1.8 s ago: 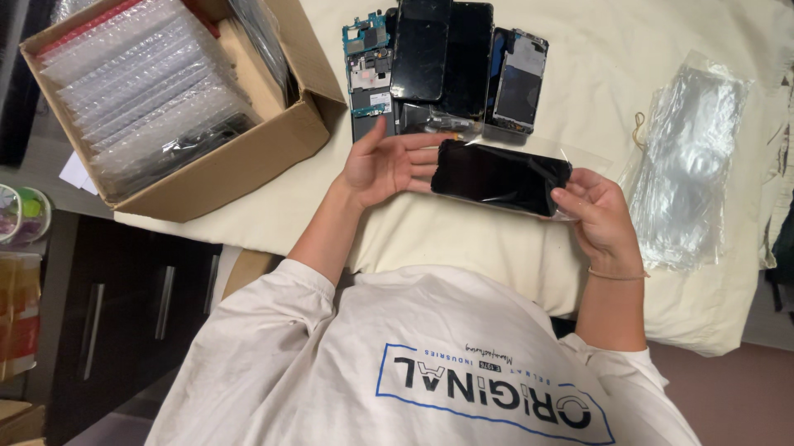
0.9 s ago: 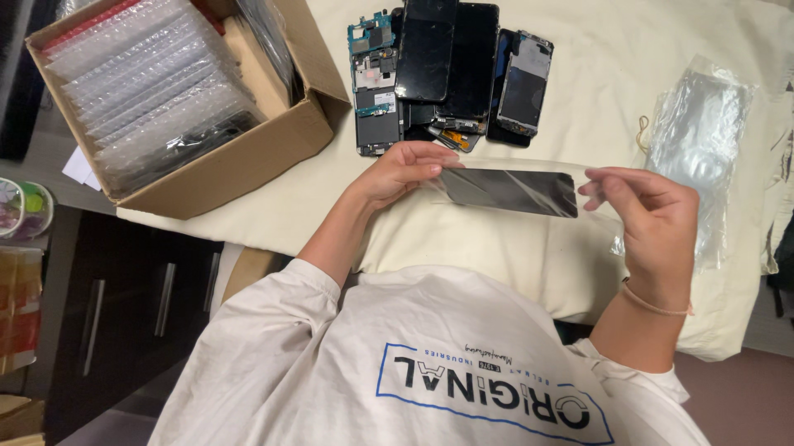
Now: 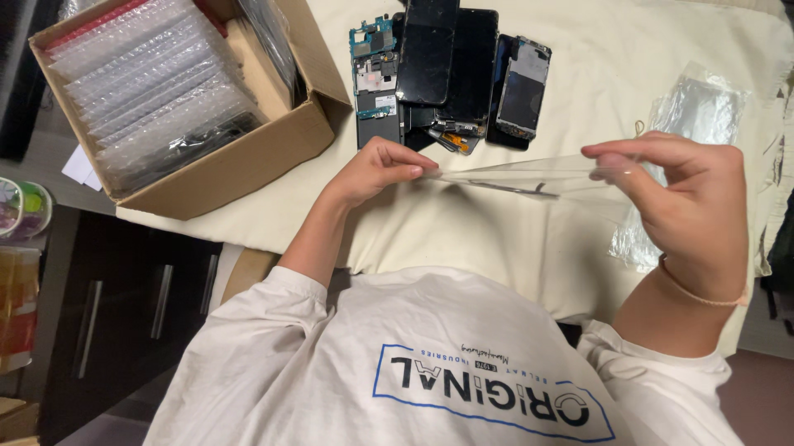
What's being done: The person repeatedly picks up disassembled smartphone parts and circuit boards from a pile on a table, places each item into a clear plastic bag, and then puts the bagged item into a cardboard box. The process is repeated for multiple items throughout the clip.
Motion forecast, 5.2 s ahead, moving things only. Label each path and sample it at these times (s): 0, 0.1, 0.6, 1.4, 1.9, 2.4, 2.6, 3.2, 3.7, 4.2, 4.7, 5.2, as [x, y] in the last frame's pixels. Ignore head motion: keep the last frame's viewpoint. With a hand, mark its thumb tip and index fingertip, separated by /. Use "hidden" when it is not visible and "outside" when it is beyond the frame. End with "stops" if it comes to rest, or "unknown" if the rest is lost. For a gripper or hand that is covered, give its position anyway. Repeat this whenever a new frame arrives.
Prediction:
black phone screen: [499, 187] [488, 186] [474, 170] [471, 173] [476, 165] [482, 157] [483, 154] [484, 158] [463, 192] [405, 136] [267, 33] [287, 51]
clear plastic bag: [527, 177] [513, 176] [482, 139] [480, 131] [481, 143] [482, 154] [485, 149] [484, 152] [466, 185] [408, 127] [265, 27] [281, 38]
left hand: [422, 174]/[434, 166] [421, 181]/[433, 171] [464, 157]/[476, 144] [437, 121]/[408, 66] [504, 170]/[496, 169] [447, 129]/[462, 126] [446, 130]/[463, 124] [440, 138]/[458, 126] [440, 159]/[454, 139] [352, 164]/[360, 164] [337, 182]/[343, 174] [334, 180]/[341, 169]
right hand: [602, 153]/[594, 152] [572, 147]/[567, 146] [564, 149]/[539, 92] [516, 146]/[522, 120] [510, 184]/[519, 146] [531, 161]/[537, 155] [541, 155]/[544, 150] [547, 158]/[548, 161] [485, 167]/[482, 159] [417, 91]/[421, 94] outside outside/[269, 18]

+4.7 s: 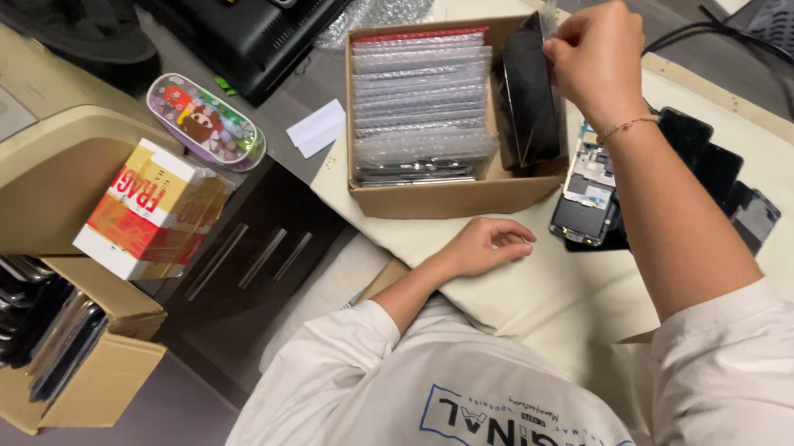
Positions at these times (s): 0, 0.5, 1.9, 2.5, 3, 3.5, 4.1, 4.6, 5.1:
black phone screen: [528, 97] [514, 109] [536, 58] [528, 110] stops
clear plastic bag: [531, 92] [517, 97] [543, 55] [530, 110] stops
clear plastic bag: hidden hidden hidden hidden outside outside [683, 372] [587, 320] [564, 295]
left hand: [530, 250]/[534, 243] [529, 247]/[533, 237] [532, 251]/[537, 241] [541, 274]/[544, 259] [635, 347]/[639, 335] [661, 359]/[658, 343] [647, 301]/[676, 318] [554, 240]/[557, 235] [535, 231]/[531, 220]
right hand: [549, 43]/[556, 57] [526, 62]/[522, 80] [491, 153]/[488, 95] [617, 318]/[644, 288] outside outside [767, 387]/[742, 395] [653, 353]/[651, 345] [599, 233]/[604, 213]

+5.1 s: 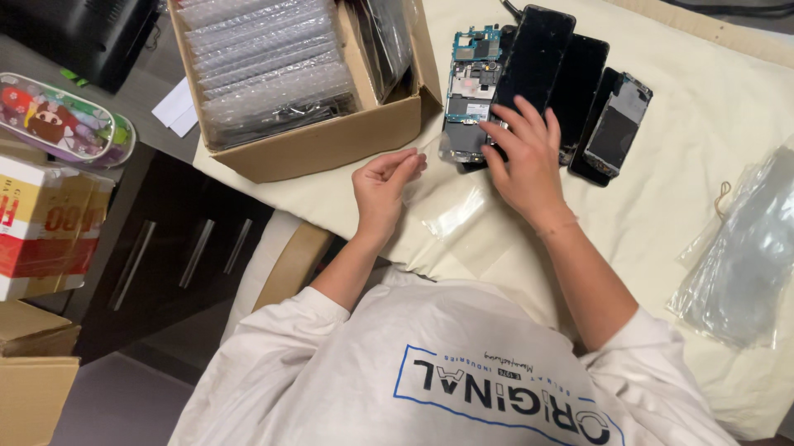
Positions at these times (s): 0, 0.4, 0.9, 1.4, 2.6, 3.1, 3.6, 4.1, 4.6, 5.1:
clear plastic bag: [462, 217] [448, 213] [449, 214] [460, 210] [548, 234] [568, 234] [541, 244] [530, 245] [534, 250] [544, 173]
teal circuit board: [476, 47] [476, 47] [468, 41] [559, 30] [737, 173] [672, 176] [617, 185] [609, 185] [610, 190] [638, 187]
left hand: [418, 159]/[415, 149] [393, 163]/[401, 152] [424, 180]/[426, 176] [458, 162]/[465, 157] [562, 212]/[571, 196] [582, 214]/[589, 207] [579, 199]/[594, 199] [579, 204]/[595, 190] [577, 206]/[590, 203] [603, 225]/[626, 199]
right hand: [484, 147]/[482, 125] [456, 84]/[462, 69] [454, 59]/[480, 24] [570, 31]/[586, 2] [745, 174]/[787, 156] [678, 180]/[698, 159] [625, 191]/[634, 169] [615, 188]/[625, 165] [617, 193]/[630, 162] [650, 196]/[630, 175]

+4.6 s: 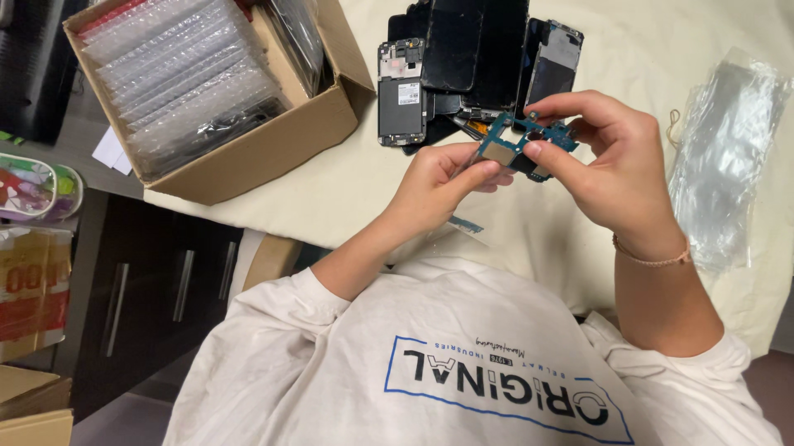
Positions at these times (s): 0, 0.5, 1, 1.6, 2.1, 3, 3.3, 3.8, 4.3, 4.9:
clear plastic bag: [469, 218] [456, 140] [466, 210] [483, 225] [489, 225] [493, 224] [498, 222] [495, 225] [492, 228] [492, 208]
teal circuit board: [521, 144] [548, 135] [559, 192] [553, 191] [551, 188] [554, 188] [562, 186] [554, 189] stops
left hand: [495, 166]/[512, 160] [521, 180]/[535, 149] [525, 204]/[523, 203] [514, 197]/[520, 185] [514, 191]/[523, 183] [515, 200]/[515, 178] [512, 199]/[508, 171] [514, 197]/[512, 169] [506, 179]/[521, 170] [523, 165]/[534, 154]
right hand: [529, 145]/[533, 111] [558, 141]/[542, 124] [560, 194]/[546, 187] [556, 192]/[560, 177] [553, 191]/[556, 175] [556, 192]/[560, 177] [565, 189]/[572, 172] [556, 193]/[559, 176] [554, 189]/[553, 173] [554, 183]/[561, 171]

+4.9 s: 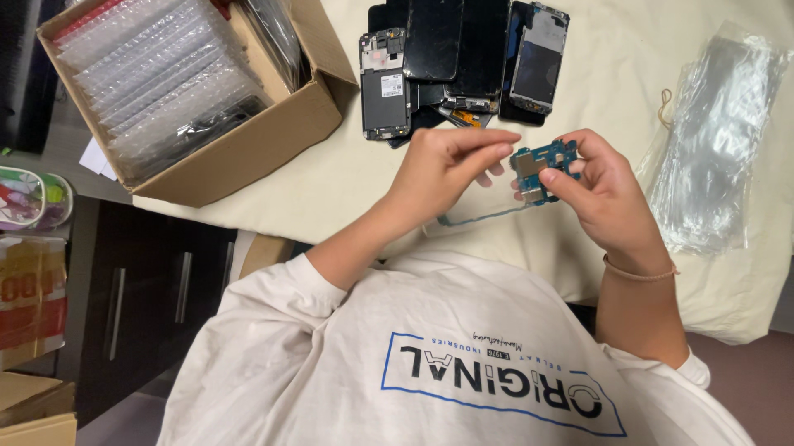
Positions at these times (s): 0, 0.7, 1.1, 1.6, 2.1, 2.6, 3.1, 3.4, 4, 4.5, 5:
clear plastic bag: [478, 198] [470, 135] [491, 131] [502, 123] [504, 173] [503, 178] [529, 137] [527, 133] [529, 119] [521, 111] [504, 87]
teal circuit board: [543, 170] [564, 163] [568, 165] [555, 167] [543, 171] [552, 161] [596, 142] [537, 142] [512, 131] [503, 138] [486, 131]
left hand: [506, 152]/[518, 142] [534, 165]/[526, 162] [529, 167]/[527, 169] [542, 167]/[537, 170] [554, 164]/[553, 104] [535, 164]/[528, 152] [419, 124]/[424, 118] [419, 120]/[423, 116] [411, 151]/[430, 142] [487, 130]/[493, 123] [463, 108]/[426, 51]
right hand: [541, 170]/[547, 157] [568, 162]/[575, 153] [576, 160]/[584, 157] [552, 167]/[564, 160] [543, 173]/[569, 154] [563, 155]/[575, 142] [632, 133]/[642, 130] [633, 131]/[641, 127] [618, 75]/[639, 75] [550, 118]/[626, 6] [528, 122]/[525, 120]

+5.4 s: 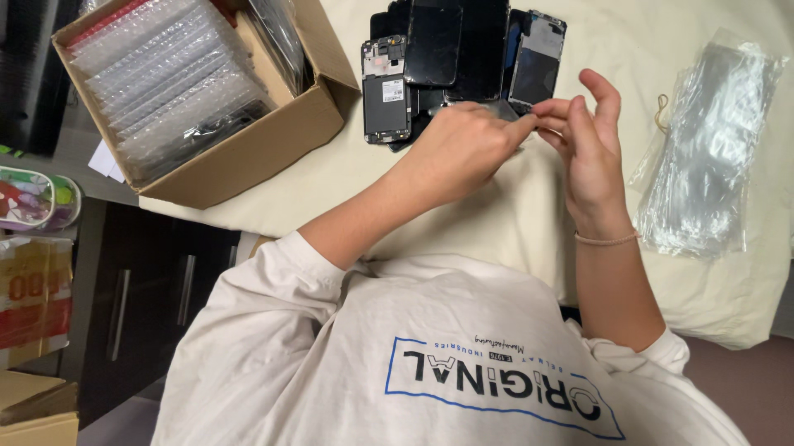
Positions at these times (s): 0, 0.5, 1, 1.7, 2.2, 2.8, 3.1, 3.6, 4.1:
clear plastic bag: [511, 114] [504, 150] [491, 123] [460, 127] [467, 121] [468, 115] [471, 118] [465, 125] [380, 95]
teal circuit board: [477, 133] [462, 128] [446, 123] [408, 128] [414, 125] [421, 117] [425, 121] [431, 127] [350, 81]
left hand: [503, 146]/[525, 126] [515, 134]/[522, 129] [448, 92]/[459, 88] [394, 86]/[409, 84] [400, 87]/[415, 84] [401, 84]/[416, 80] [408, 85]/[424, 82] [428, 95]/[446, 95] [288, 129]/[288, 111]
right hand: [579, 99]/[583, 77] [490, 170]/[495, 162] [556, 128]/[553, 130] [527, 131]/[526, 123] [545, 114]/[539, 108] [536, 118]/[524, 98] [539, 120]/[534, 121] [515, 132]/[524, 61] [377, 71]/[379, 62]

